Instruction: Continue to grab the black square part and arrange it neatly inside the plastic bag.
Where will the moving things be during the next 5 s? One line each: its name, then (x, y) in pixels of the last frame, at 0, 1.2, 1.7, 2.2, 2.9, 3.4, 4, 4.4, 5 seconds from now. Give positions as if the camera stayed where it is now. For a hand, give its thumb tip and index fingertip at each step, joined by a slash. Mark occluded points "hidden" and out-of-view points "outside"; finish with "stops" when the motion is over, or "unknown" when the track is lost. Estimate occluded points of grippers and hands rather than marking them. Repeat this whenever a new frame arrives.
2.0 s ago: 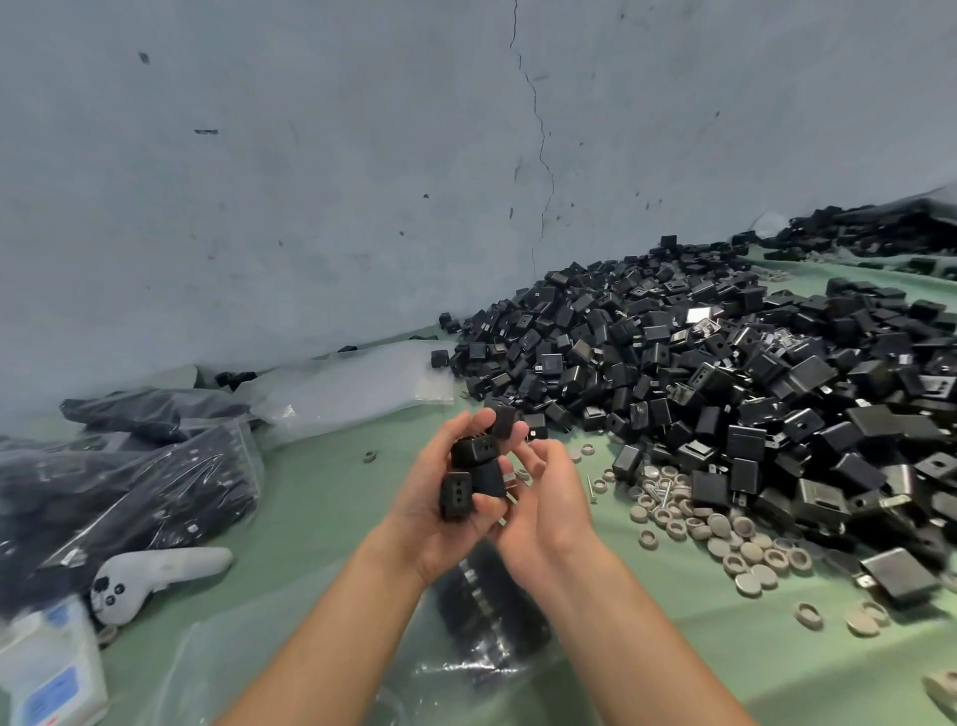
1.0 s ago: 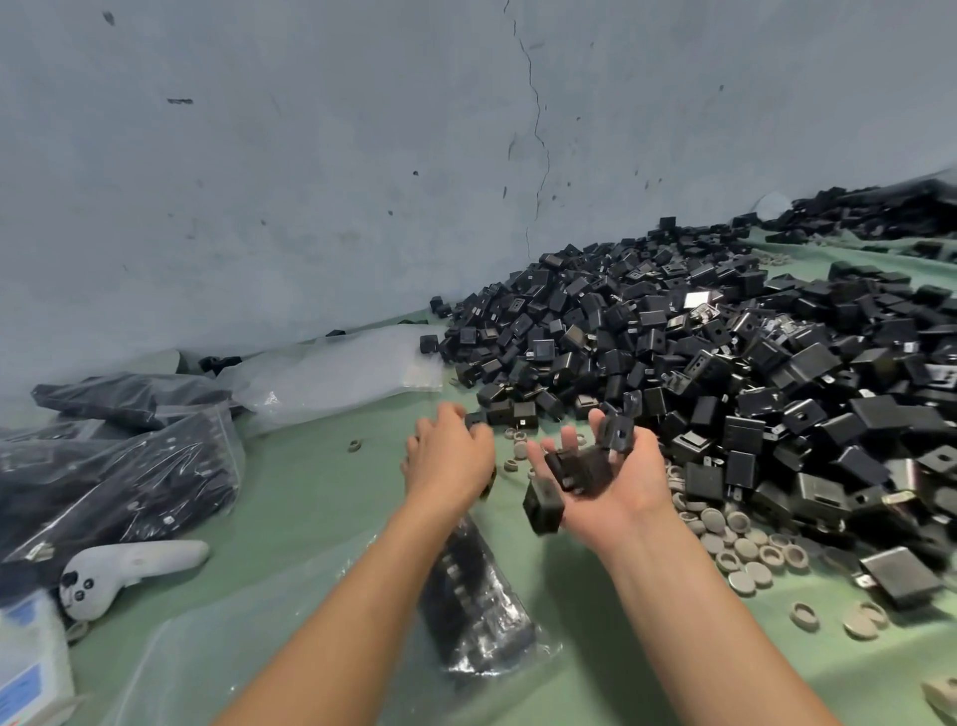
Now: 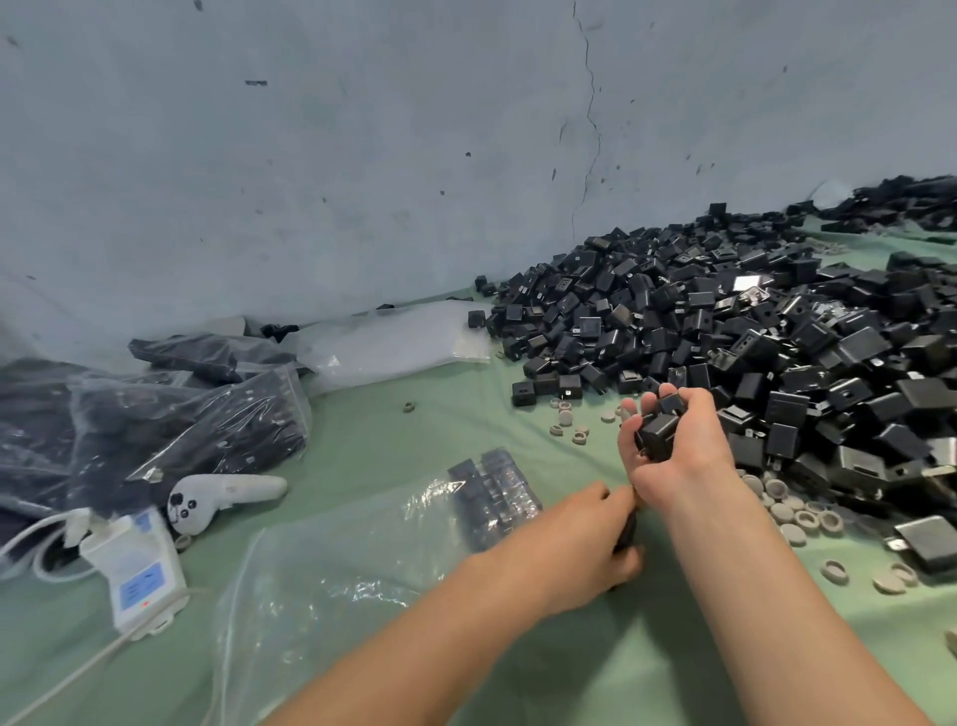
clear zip plastic bag: (366, 576) (366, 576) (375, 581) (383, 585) (410, 568) (455, 572) (423, 561) (369, 582) (369, 582)
handful of black square parts: (659, 427) (518, 473) (511, 458) (513, 449) (524, 445) (557, 429) (543, 440) (490, 465) (493, 462)
black square part: (624, 531) (211, 587) (267, 584) (323, 581) (408, 502) (462, 487) (459, 479) hidden hidden
black square part: hidden hidden hidden hidden hidden hidden hidden (493, 478) (354, 460)
left hand: (638, 541)/(626, 511) (230, 609)/(239, 573) unknown
right hand: (665, 390)/(654, 386) (530, 433)/(500, 435) (515, 423)/(484, 421) (517, 411)/(487, 408) (529, 408)/(499, 402) (566, 398)/(539, 388) (554, 405)/(525, 399) (510, 424)/(477, 424) (517, 422)/(485, 421)

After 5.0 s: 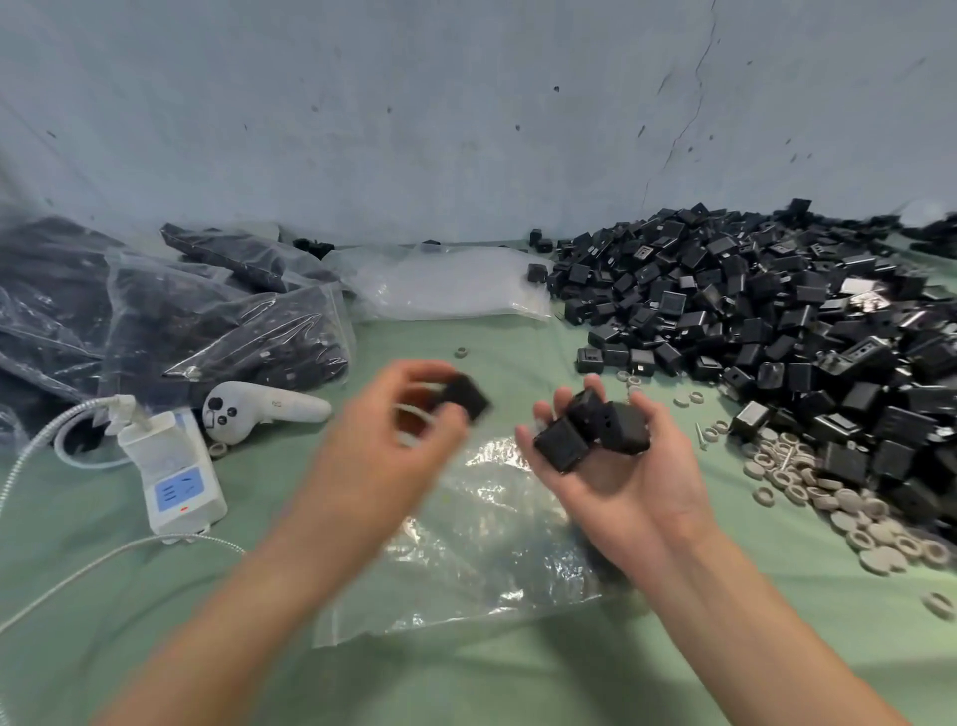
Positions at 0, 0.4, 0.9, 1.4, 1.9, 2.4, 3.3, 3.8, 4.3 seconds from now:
clear zip plastic bag: (478, 539) (478, 539) (507, 523) (515, 516) (516, 521) (500, 529) (486, 644) (486, 644) (515, 541)
handful of black square parts: (592, 428) (667, 409) (665, 408) (654, 410) (654, 410) (624, 430) (585, 509) (693, 491) (620, 438)
black square part: (464, 398) (356, 515) (477, 498) (535, 479) (538, 473) hidden hidden hidden hidden
black square part: (561, 445) (639, 415) (635, 416) (627, 418) (626, 417) (602, 429) (527, 494) (312, 504) (474, 508)
left hand: (462, 405)/(460, 382) (368, 509)/(379, 508) (469, 472)/(473, 464) (541, 494)/(549, 481) (525, 474)/(537, 488) (440, 483)/(460, 481) (542, 527)/(545, 463) (345, 528)/(355, 495) (497, 531)/(513, 517)
right hand: (626, 390)/(595, 381) (696, 374)/(676, 361) (691, 376)/(672, 363) (677, 376)/(661, 366) (676, 377)/(665, 368) (649, 387)/(628, 378) (568, 473)/(557, 448) (674, 451)/(662, 426) (608, 409)/(592, 392)

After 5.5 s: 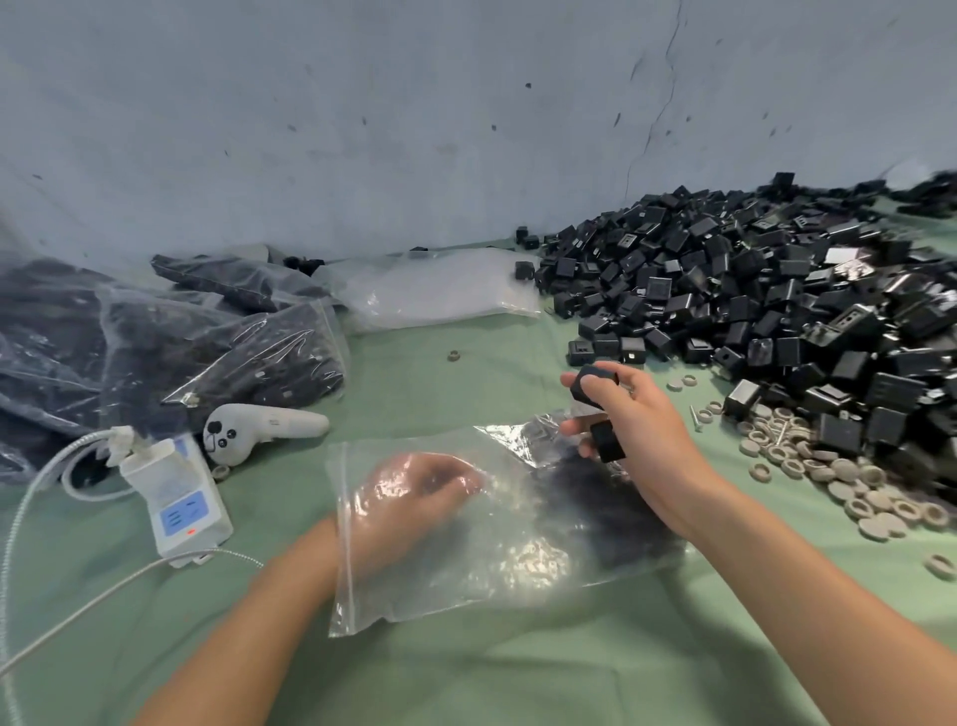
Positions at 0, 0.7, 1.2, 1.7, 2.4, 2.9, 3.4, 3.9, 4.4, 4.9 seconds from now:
clear zip plastic bag: (505, 521) (486, 544) (486, 544) (492, 530) (498, 523) (500, 527) (503, 521) (497, 529) (471, 568) (471, 568)
handful of black square parts: (600, 415) (512, 457) (601, 437) (599, 420) (590, 413) (585, 422) (583, 426) (564, 413) (547, 437) (452, 507)
black square part: (594, 386) (473, 444) (296, 496) (440, 522) (514, 540) (551, 522) (570, 510) hidden hidden hidden
left hand: (478, 476)/(482, 488) (488, 441)/(472, 420) (307, 494)/(304, 480) (449, 529)/(462, 526) (486, 551)/(497, 530) (542, 536)/(534, 508) (572, 528)/(513, 531) (459, 494)/(459, 512) (332, 457)/(342, 453) (462, 538)/(478, 476)
right hand: (580, 377)/(584, 367) (441, 478)/(477, 420) (588, 361)/(573, 364) (596, 388)/(584, 383) (583, 426)/(568, 375) (582, 429)/(565, 380) (582, 433)/(562, 383) (553, 432)/(564, 378) (537, 471)/(526, 410) (464, 525)/(441, 439)

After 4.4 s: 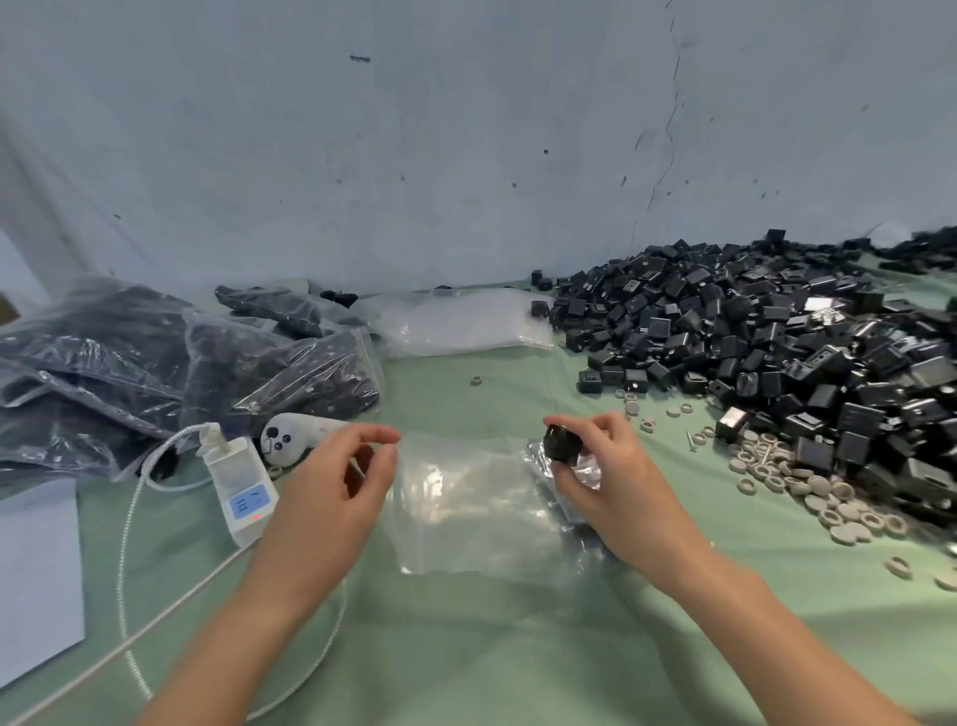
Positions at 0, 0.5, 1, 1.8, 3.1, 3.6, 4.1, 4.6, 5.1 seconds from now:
clear zip plastic bag: (505, 509) (505, 509) (505, 509) (520, 514) (516, 521) (518, 520) (524, 534) (522, 530) (501, 516)
handful of black square parts: (562, 443) (486, 491) (366, 533) (498, 522) (578, 567) (594, 560) hidden hidden hidden
left hand: (392, 447)/(400, 445) (495, 516)/(509, 466) (374, 521)/(375, 514) (506, 530)/(507, 513) (565, 564)/(565, 549) (595, 547)/(556, 544) (575, 511)/(576, 502) (399, 454)/(435, 498) (362, 452)/(365, 476)
right hand: (554, 471)/(545, 421) (494, 511)/(479, 436) (598, 443)/(588, 410) (573, 466)/(565, 436) (557, 481)/(548, 445) (557, 479)/(547, 446) (553, 482)/(543, 448) (556, 482)/(544, 447) (564, 450)/(557, 417)

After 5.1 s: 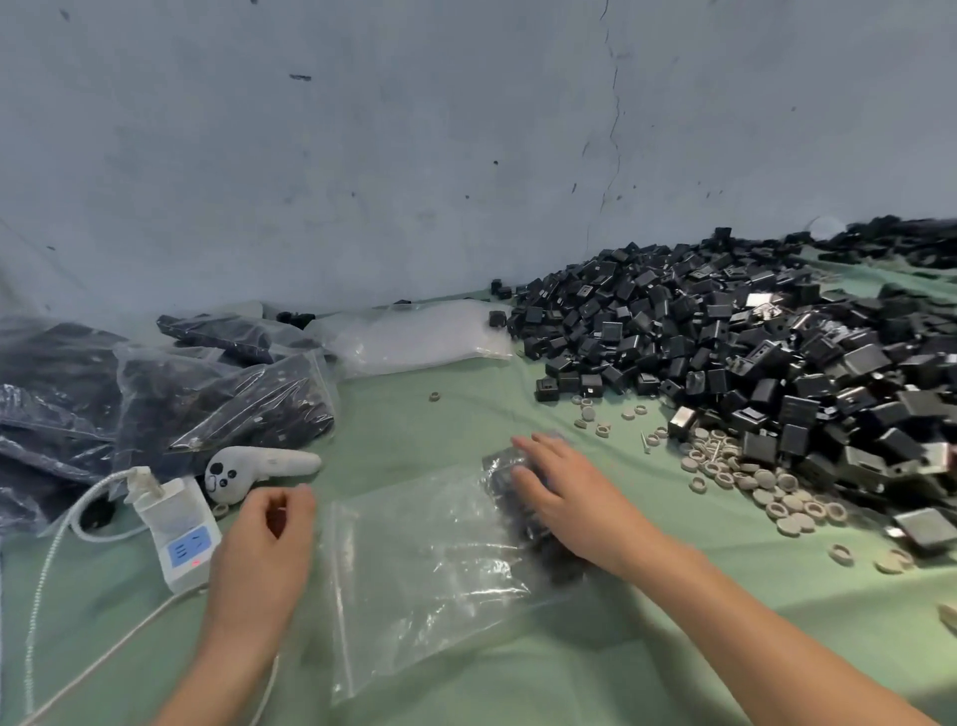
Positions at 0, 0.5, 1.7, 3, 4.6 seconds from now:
handful of black square parts: hidden hidden (728, 414) (603, 406) (630, 448)
left hand: (304, 484)/(308, 510) (748, 446)/(715, 377) (744, 420)/(740, 386) (611, 353)/(618, 375) (539, 353)/(549, 366)
right hand: (514, 465)/(509, 431) (788, 455)/(767, 451) (791, 430)/(782, 427) (720, 391)/(727, 386) (637, 403)/(606, 411)

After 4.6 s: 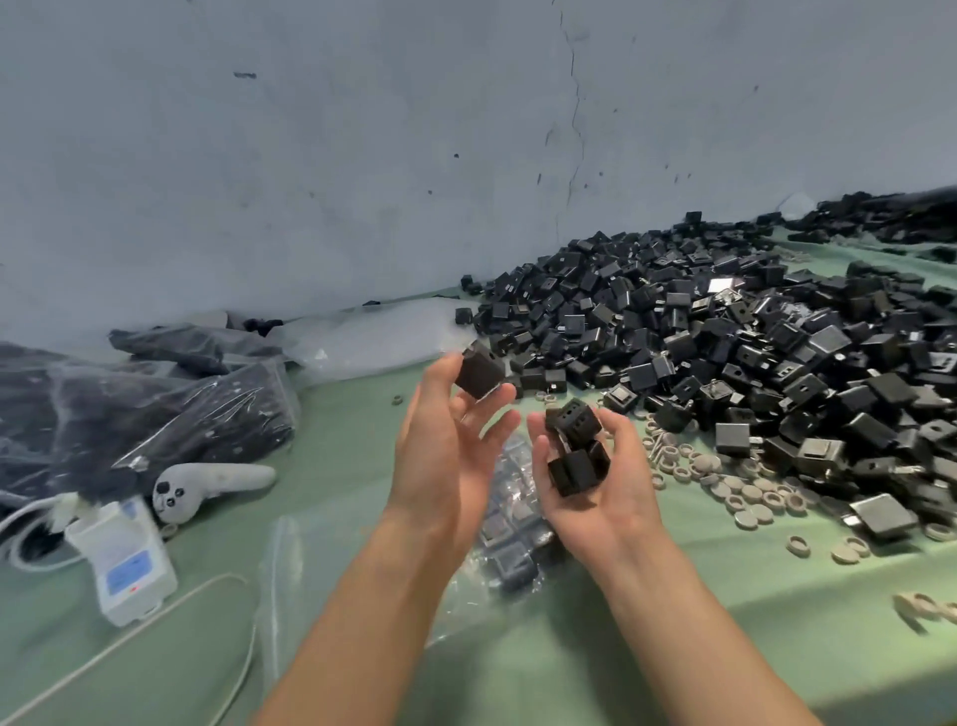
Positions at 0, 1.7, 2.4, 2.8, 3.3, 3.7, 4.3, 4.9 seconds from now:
clear zip plastic bag: (389, 576) (394, 570) (402, 563) (406, 553) (391, 571) (391, 571) (391, 571) (400, 558)
handful of black square parts: (576, 448) (482, 440) (482, 434) (482, 432) (449, 464) (387, 539) (503, 468) (502, 469)
black square part: (480, 373) (328, 523) (386, 483) (410, 472) (403, 480) hidden hidden hidden
black square part: hidden (476, 416) (474, 412) (473, 412) (433, 457) (350, 527) (264, 568) (375, 542)
left hand: (466, 355)/(480, 367) (349, 577)/(365, 546) (390, 539)/(410, 517) (409, 526)/(419, 505) (215, 519)/(249, 496) (358, 550)/(346, 506) (275, 567)/(280, 550) (387, 552)/(385, 513)
right hand: (580, 400)/(552, 409) (481, 392)/(475, 397) (477, 386)/(471, 403) (476, 382)/(468, 390) (436, 416)/(433, 412) (366, 475)/(347, 478) (500, 434)/(487, 432) (495, 432)/(484, 430)

